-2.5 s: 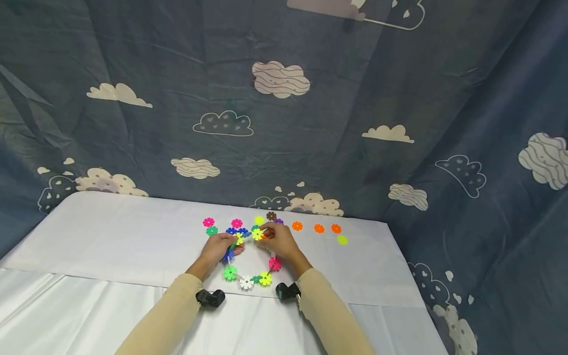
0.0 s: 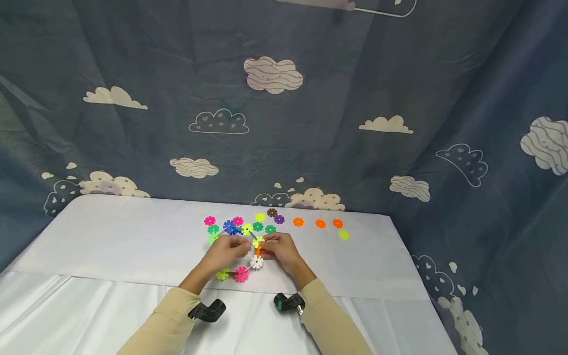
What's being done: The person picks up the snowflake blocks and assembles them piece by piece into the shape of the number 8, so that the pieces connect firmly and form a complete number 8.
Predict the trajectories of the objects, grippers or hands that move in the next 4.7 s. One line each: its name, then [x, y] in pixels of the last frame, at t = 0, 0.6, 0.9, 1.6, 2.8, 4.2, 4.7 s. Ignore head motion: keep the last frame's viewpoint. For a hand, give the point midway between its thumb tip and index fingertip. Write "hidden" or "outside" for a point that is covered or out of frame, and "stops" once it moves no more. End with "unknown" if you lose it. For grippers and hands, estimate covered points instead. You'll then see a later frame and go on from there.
multicolored snowflake block ring assembly: [236, 251] [219, 248] [216, 248] [203, 242] [205, 243] [195, 243] [194, 243]
green snowflake block: [271, 230] [271, 230] [271, 230] [269, 230] [227, 218] [215, 222] [215, 223]
right hand: [268, 242] [255, 243] [261, 239] [279, 230] [234, 211] [233, 219] [231, 237]

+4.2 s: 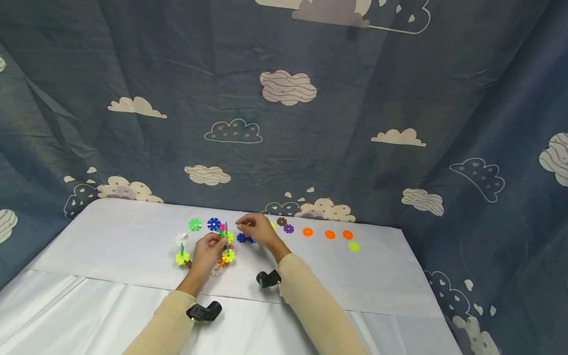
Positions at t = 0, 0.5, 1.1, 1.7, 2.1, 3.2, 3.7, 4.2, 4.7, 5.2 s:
multicolored snowflake block ring assembly: [206, 248] [205, 249] [208, 248] [211, 249] [211, 249] [218, 249] stops
green snowflake block: [226, 229] [226, 230] [230, 230] [233, 229] stops
left hand: [234, 237] [234, 238] [237, 237] [240, 238] [241, 238] [246, 241] [238, 216] [241, 223] stops
right hand: [243, 225] [241, 244] [253, 216] [244, 211] [243, 217] [247, 216] [246, 216] [246, 216] [257, 220] [261, 239]

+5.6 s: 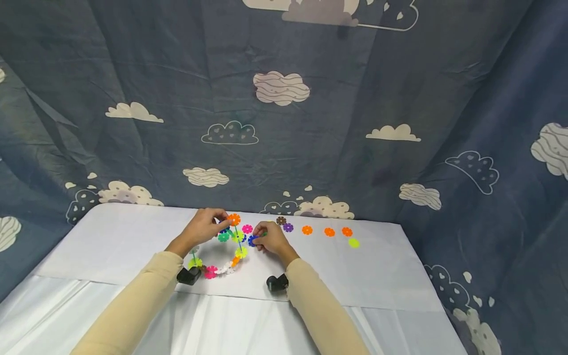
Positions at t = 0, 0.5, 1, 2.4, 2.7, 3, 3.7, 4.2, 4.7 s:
multicolored snowflake block ring assembly: [217, 251] [218, 252] [218, 252] [223, 254] [241, 258] [250, 261] [253, 269] [253, 274] [250, 276]
orange snowflake block: [234, 220] [235, 220] [235, 220] [238, 221] [245, 221] [246, 227] [242, 235] [238, 242] [234, 249]
blue snowflake block: [253, 241] [247, 212] [241, 213] [242, 214] [248, 212] [244, 219] [238, 230] [232, 237] [228, 242]
left hand: [240, 224] [242, 222] [242, 222] [245, 220] [251, 220] [252, 226] [248, 236] [243, 240] [241, 242]
right hand: [261, 237] [257, 207] [251, 206] [252, 206] [255, 205] [251, 212] [244, 223] [238, 231] [240, 229]

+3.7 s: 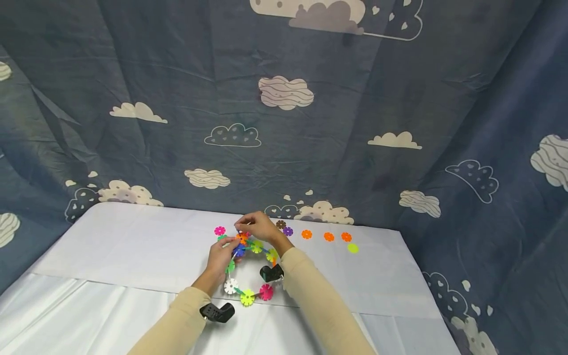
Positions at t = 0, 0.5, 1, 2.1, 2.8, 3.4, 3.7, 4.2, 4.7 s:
multicolored snowflake block ring assembly: [252, 272] [252, 277] [249, 279] [249, 278] [249, 279] [249, 280] stops
orange snowflake block: [242, 238] [237, 245] [233, 251] stops
blue snowflake block: [239, 232] [232, 239] [228, 244] hidden hidden hidden hidden hidden hidden
blue snowflake block: [243, 240] [243, 240] [243, 240] [243, 233] [231, 227] [229, 232] [228, 234] stops
left hand: [248, 238] [243, 243] [241, 245] [240, 241] [241, 241] [242, 241] [242, 242] [241, 243] [237, 243]

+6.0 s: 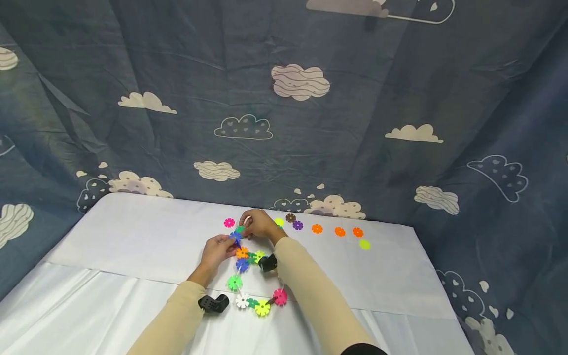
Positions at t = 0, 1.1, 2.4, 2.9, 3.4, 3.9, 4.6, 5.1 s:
pink snowflake block: [229, 223] [229, 223] [228, 224] [243, 231] [251, 225] [253, 226] [241, 226] [238, 227]

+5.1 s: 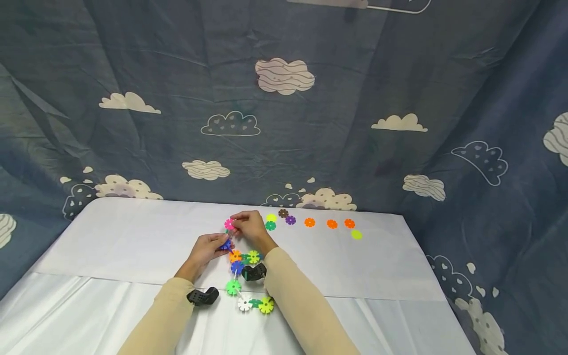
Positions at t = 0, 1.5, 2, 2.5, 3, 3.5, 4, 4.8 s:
multicolored snowflake block ring assembly: [257, 281] [260, 285] [260, 285] [272, 274] [281, 266] stops
orange snowflake block: [235, 256] [237, 262] [237, 262] [241, 262] [250, 259] stops
blue snowflake block: [225, 245] [225, 250] [225, 250] [227, 253] [234, 252] stops
yellow snowflake block: [357, 235] [357, 235] [357, 235] [357, 235] [357, 235] [354, 232] [357, 233] [311, 228]
right hand: [240, 220] [264, 238] [288, 275] [296, 255] [299, 246] [354, 232] [366, 233] [320, 225]

